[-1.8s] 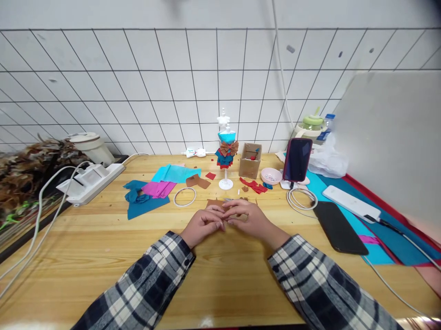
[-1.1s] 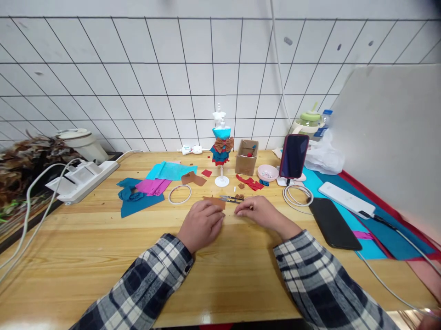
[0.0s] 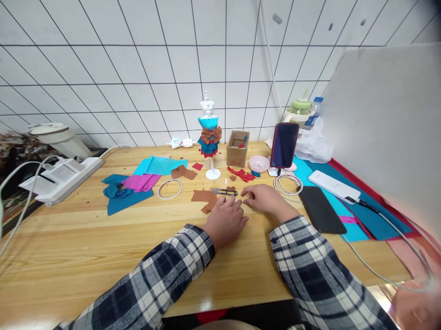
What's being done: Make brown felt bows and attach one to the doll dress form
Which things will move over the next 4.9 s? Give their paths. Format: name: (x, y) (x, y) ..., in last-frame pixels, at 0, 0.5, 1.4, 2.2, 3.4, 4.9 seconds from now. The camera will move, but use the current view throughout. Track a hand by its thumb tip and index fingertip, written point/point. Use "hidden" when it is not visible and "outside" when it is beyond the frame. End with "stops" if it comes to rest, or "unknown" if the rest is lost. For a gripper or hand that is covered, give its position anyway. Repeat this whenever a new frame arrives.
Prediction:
small brown felt piece: (209, 206) (208, 204) (205, 201) (215, 211) stops
thin wooden toothpick: (242, 199) (252, 187) stops
left hand: (248, 220)/(242, 215) (230, 209)/(225, 205) (201, 198)/(199, 199) (210, 215)/(214, 212) (214, 216)/(214, 218) (215, 215)/(216, 216)
right hand: (246, 200)/(244, 196) (260, 184)/(260, 186) (214, 206)/(214, 201) (220, 217)/(216, 210) (220, 213)/(218, 216) (218, 212)/(220, 214)

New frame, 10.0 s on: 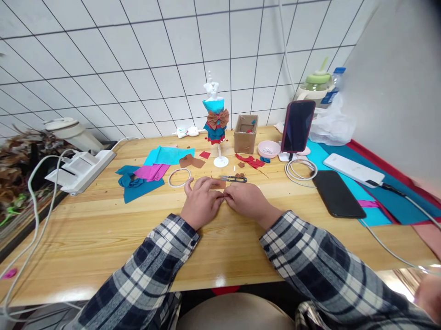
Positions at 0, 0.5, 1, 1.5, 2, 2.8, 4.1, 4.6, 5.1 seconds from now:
small brown felt piece: (224, 195) (216, 191) (215, 190) (221, 191) (220, 190) (223, 190) (224, 199) (228, 203) (227, 204)
left hand: (222, 198)/(226, 198) (218, 192)/(218, 191) (217, 191)/(218, 193) (220, 189)/(220, 191) (221, 188)/(221, 189) (223, 191)/(226, 189) (216, 197)/(224, 196) (219, 200)/(224, 200) (227, 205)/(226, 206)
right hand: (226, 196)/(228, 197) (252, 174)/(253, 171) (255, 186)/(254, 186) (223, 190)/(225, 193) (219, 189)/(223, 193) (222, 187)/(225, 191) (227, 196)/(221, 195) (227, 197)/(230, 200) (229, 199)/(229, 199)

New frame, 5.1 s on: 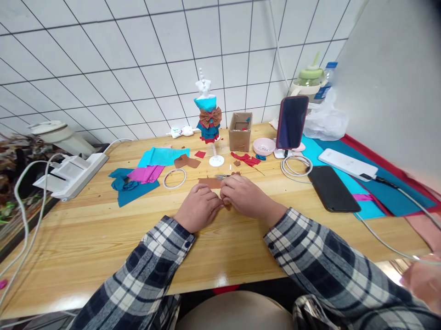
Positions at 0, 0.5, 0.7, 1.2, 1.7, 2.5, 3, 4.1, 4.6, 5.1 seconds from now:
small brown felt piece: (223, 204) (217, 191) (216, 187) (218, 184) (220, 190) (221, 184) (220, 188) (219, 189) stops
left hand: (223, 204)/(222, 205) (217, 191)/(217, 196) (217, 186)/(219, 192) (216, 189)/(216, 183) (218, 191)/(220, 194) (211, 188)/(218, 189) (220, 191)/(220, 191) (218, 195)/(215, 195) (220, 192)/(219, 192) (219, 191)/(217, 192)
right hand: (224, 198)/(225, 199) (220, 191)/(221, 192) (218, 189)/(220, 190) (222, 185)/(223, 183) (221, 187)/(221, 186) (222, 184)/(225, 183) (221, 185)/(222, 184) (222, 189)/(221, 186) (217, 191)/(220, 190) (217, 192)/(218, 188)

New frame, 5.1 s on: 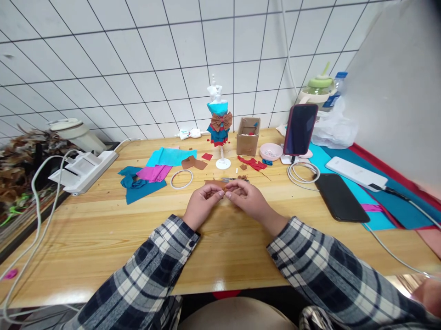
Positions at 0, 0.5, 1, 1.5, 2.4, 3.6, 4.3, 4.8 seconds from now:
right hand: (225, 194)/(226, 190) (226, 194)/(228, 192) (230, 188)/(231, 185) (229, 193)/(228, 193) (228, 191)/(231, 188) (231, 192)/(229, 192) (234, 183)/(233, 180) (238, 179)/(240, 178)

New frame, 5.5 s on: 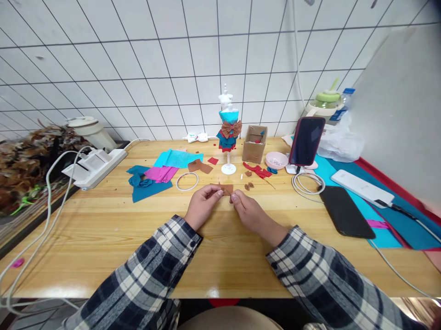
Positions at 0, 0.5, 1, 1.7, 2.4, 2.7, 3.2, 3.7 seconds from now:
small brown felt piece: (223, 193) (225, 195) (226, 197) (227, 197) (227, 189) (227, 190) (229, 190) (231, 198)
metal thread snips: (232, 198) (231, 200) (232, 200) (231, 200) (237, 204) (241, 191) (245, 189) (243, 193)
left hand: (225, 192)/(224, 192) (227, 194)/(225, 195) (228, 196)/(227, 196) (228, 197)/(227, 196) (226, 191)/(232, 189) (224, 190)/(231, 184) (222, 189)/(229, 181) (228, 200)/(230, 199)
right hand: (233, 196)/(233, 204) (231, 198)/(233, 206) (231, 198)/(235, 206) (230, 196)/(235, 205) (231, 190)/(225, 194) (231, 193)/(228, 190) (231, 196)/(233, 194) (232, 201)/(232, 199)

